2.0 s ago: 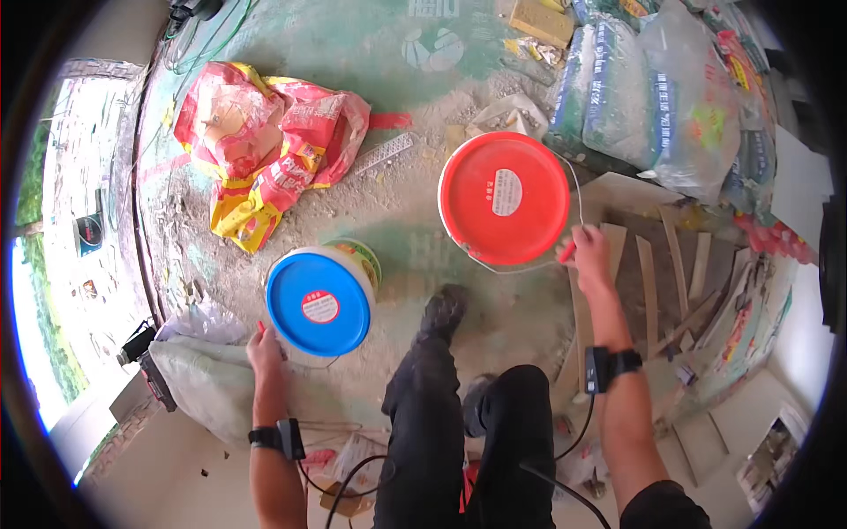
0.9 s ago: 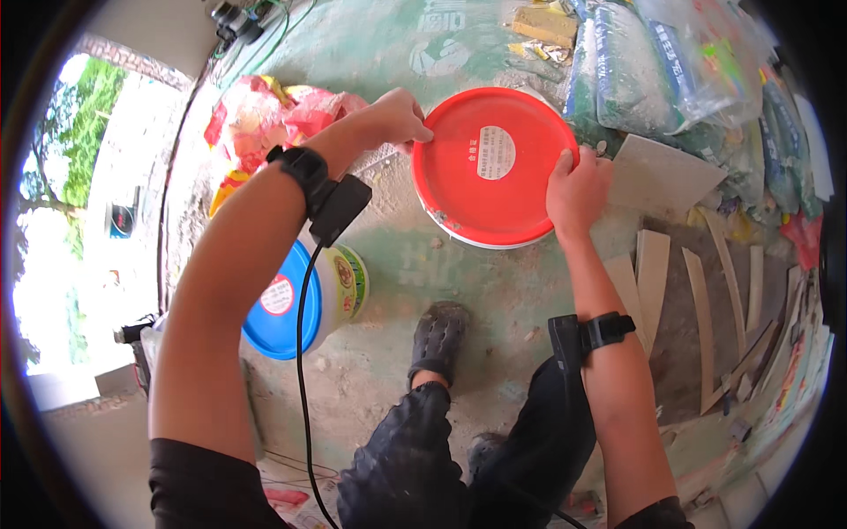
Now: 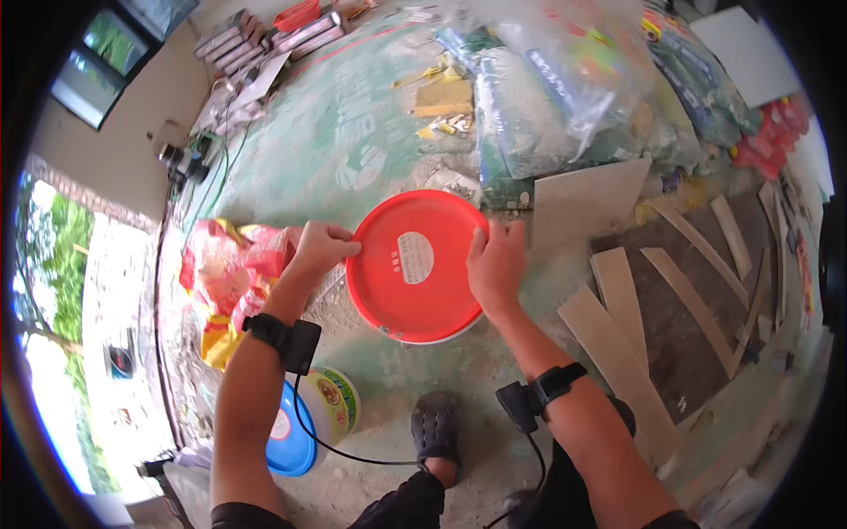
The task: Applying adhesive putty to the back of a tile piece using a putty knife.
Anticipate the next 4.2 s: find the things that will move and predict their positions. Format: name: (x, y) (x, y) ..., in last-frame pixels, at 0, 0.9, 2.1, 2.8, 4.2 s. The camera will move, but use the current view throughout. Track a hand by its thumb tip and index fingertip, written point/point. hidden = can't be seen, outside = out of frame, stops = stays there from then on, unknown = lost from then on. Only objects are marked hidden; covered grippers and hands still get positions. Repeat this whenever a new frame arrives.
red bucket lid: (418, 264) (440, 243) (307, 256) (267, 231) (353, 209)
left hand: (360, 245)/(354, 244) (353, 223)/(350, 218) (282, 333)/(276, 334) (252, 306)/(246, 309) (230, 380)/(231, 386)
right hand: (478, 233)/(486, 235) (504, 213)/(511, 207) (481, 213)/(454, 214) (438, 241)/(432, 227) (470, 355)/(475, 372)

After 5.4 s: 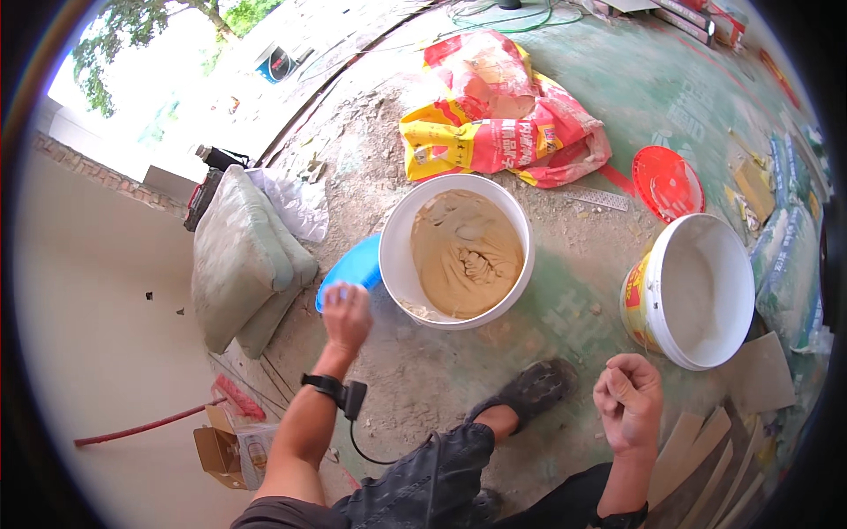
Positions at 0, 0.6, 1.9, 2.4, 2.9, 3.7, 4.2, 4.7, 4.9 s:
blue bucket lid: (353, 268) (490, 371) hidden hidden hidden hidden hidden hidden hidden
wooden stick: hidden hidden hidden outside (375, 525) outside outside outside outside
left hand: (361, 296)/(360, 292) (475, 376)/(467, 375) (696, 462)/(697, 458) unknown
right hand: (613, 372)/(613, 364) (612, 392)/(609, 380) unknown

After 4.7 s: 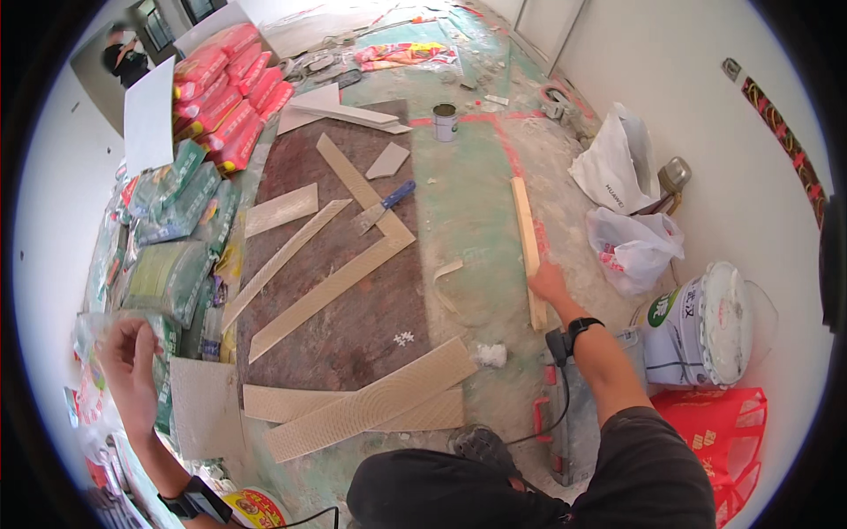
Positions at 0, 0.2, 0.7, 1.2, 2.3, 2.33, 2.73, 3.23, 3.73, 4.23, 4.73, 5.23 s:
gray tool case with red handle: (582, 410) (582, 410) (582, 410) (582, 410) (582, 410) (582, 410) (582, 410) (603, 440) (612, 438) (607, 421) (633, 344) (744, 333)
left hand: (141, 328)/(146, 332) (144, 303)/(150, 306) (199, 159)/(207, 164) (178, 176)/(185, 185) (541, 414)/(530, 411) (542, 424)/(531, 421) (551, 443)/(553, 434) (541, 443)/(534, 438) (547, 423)/(556, 420) (520, 429)/(531, 424) (530, 361)/(546, 338) (702, 327)/(709, 322)
right hand: (529, 278)/(540, 276) (535, 305)/(548, 304) (574, 350)/(581, 351) (619, 376)/(625, 378) (663, 437)/(667, 434) (681, 410)/(685, 403) (711, 345)/(730, 328) (641, 383)/(650, 373) (626, 490)/(625, 492) (646, 483)/(628, 464) (693, 407)/(694, 386) (778, 400)/(766, 383)

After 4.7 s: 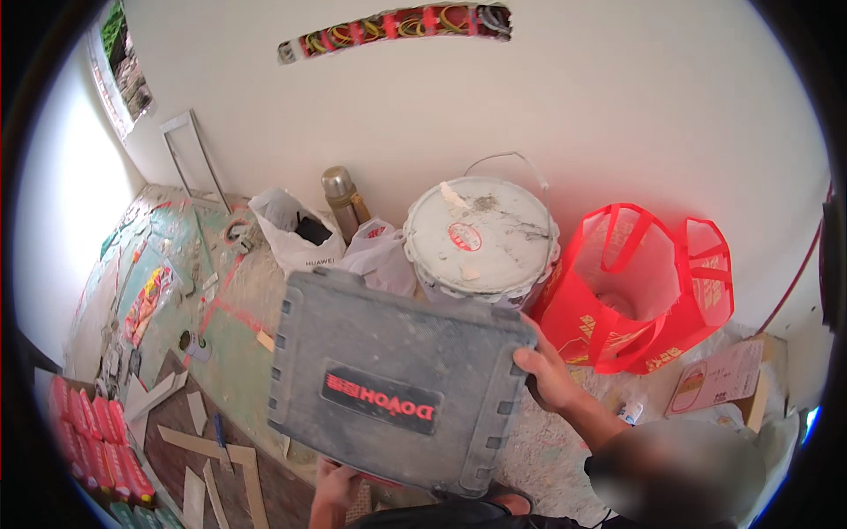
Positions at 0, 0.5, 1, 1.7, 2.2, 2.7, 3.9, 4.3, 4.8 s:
gray tool case with red handle: (394, 384) (485, 231) stops
translucent plastic bag with red print: (376, 255) (376, 255) (376, 255) (377, 275) (382, 272) (376, 274) (340, 305) stops
left hand: (362, 465)/(354, 439) (424, 303)/(430, 285) (347, 312)/(353, 314) outside unknown
right hand: (513, 352)/(511, 315) (614, 194)/(585, 200) (485, 419)/(476, 409) (383, 261)/(384, 256) (379, 270)/(379, 265) (381, 272)/(383, 264) (293, 270)/(298, 267) (325, 416)/(317, 403) (304, 517)/(290, 508)

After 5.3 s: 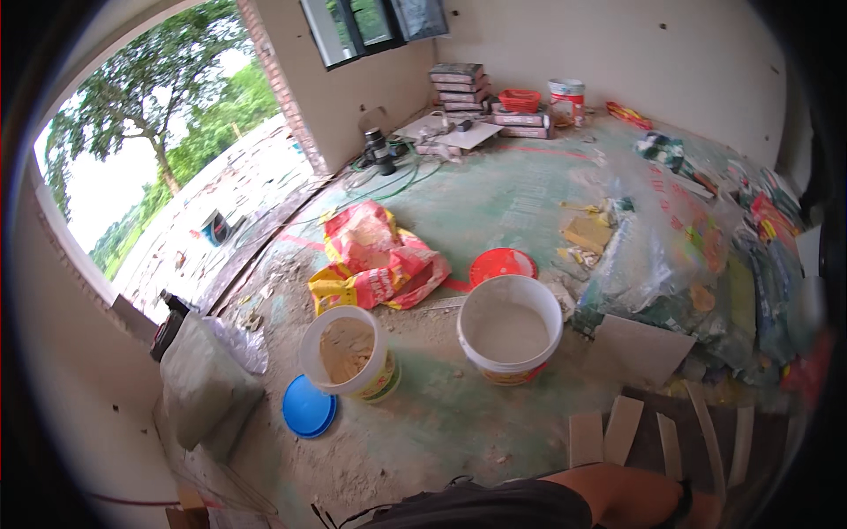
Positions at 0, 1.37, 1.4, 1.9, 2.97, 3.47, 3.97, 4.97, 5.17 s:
left hand: outside outside/(685, 526) (689, 528)/(685, 525) outside (615, 416)/(611, 415) (140, 414)/(150, 450) outside (82, 349)/(87, 357) (89, 321)/(92, 328)
right hand: (642, 492)/(655, 490) outside outside outside unknown

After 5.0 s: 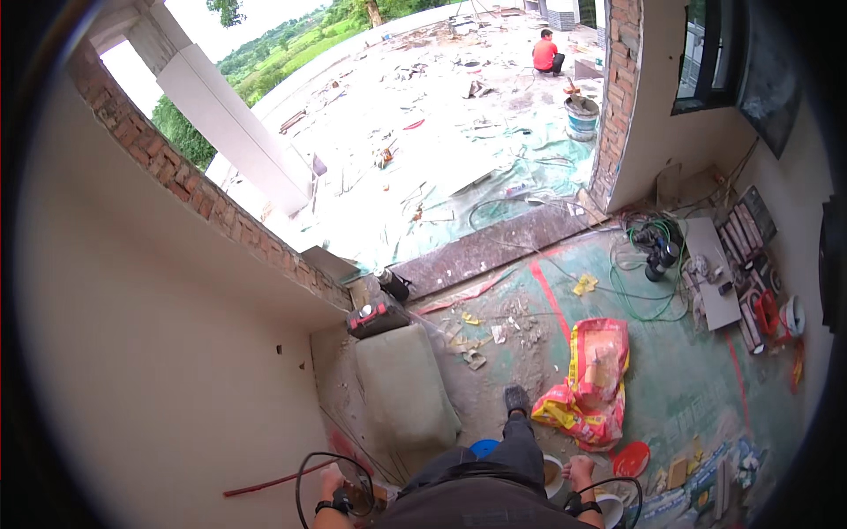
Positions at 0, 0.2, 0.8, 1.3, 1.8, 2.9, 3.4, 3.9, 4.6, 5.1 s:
left hand: (328, 464)/(339, 473) (337, 444)/(343, 451) (394, 356)/(398, 359) (367, 277)/(368, 280) (353, 256)/(357, 256) (295, 221)/(297, 223) (274, 211)/(275, 212) (272, 212)/(275, 214) (280, 224)/(282, 225) (255, 218)/(258, 220)
right hand: (568, 459)/(567, 460) (594, 382)/(593, 386) (583, 307)/(581, 309) (539, 215)/(539, 218) (452, 131)/(453, 134) (360, 134)/(361, 136) (354, 136)/(354, 138) (346, 137)/(346, 138) (317, 139)/(318, 140) (288, 151)/(289, 152)

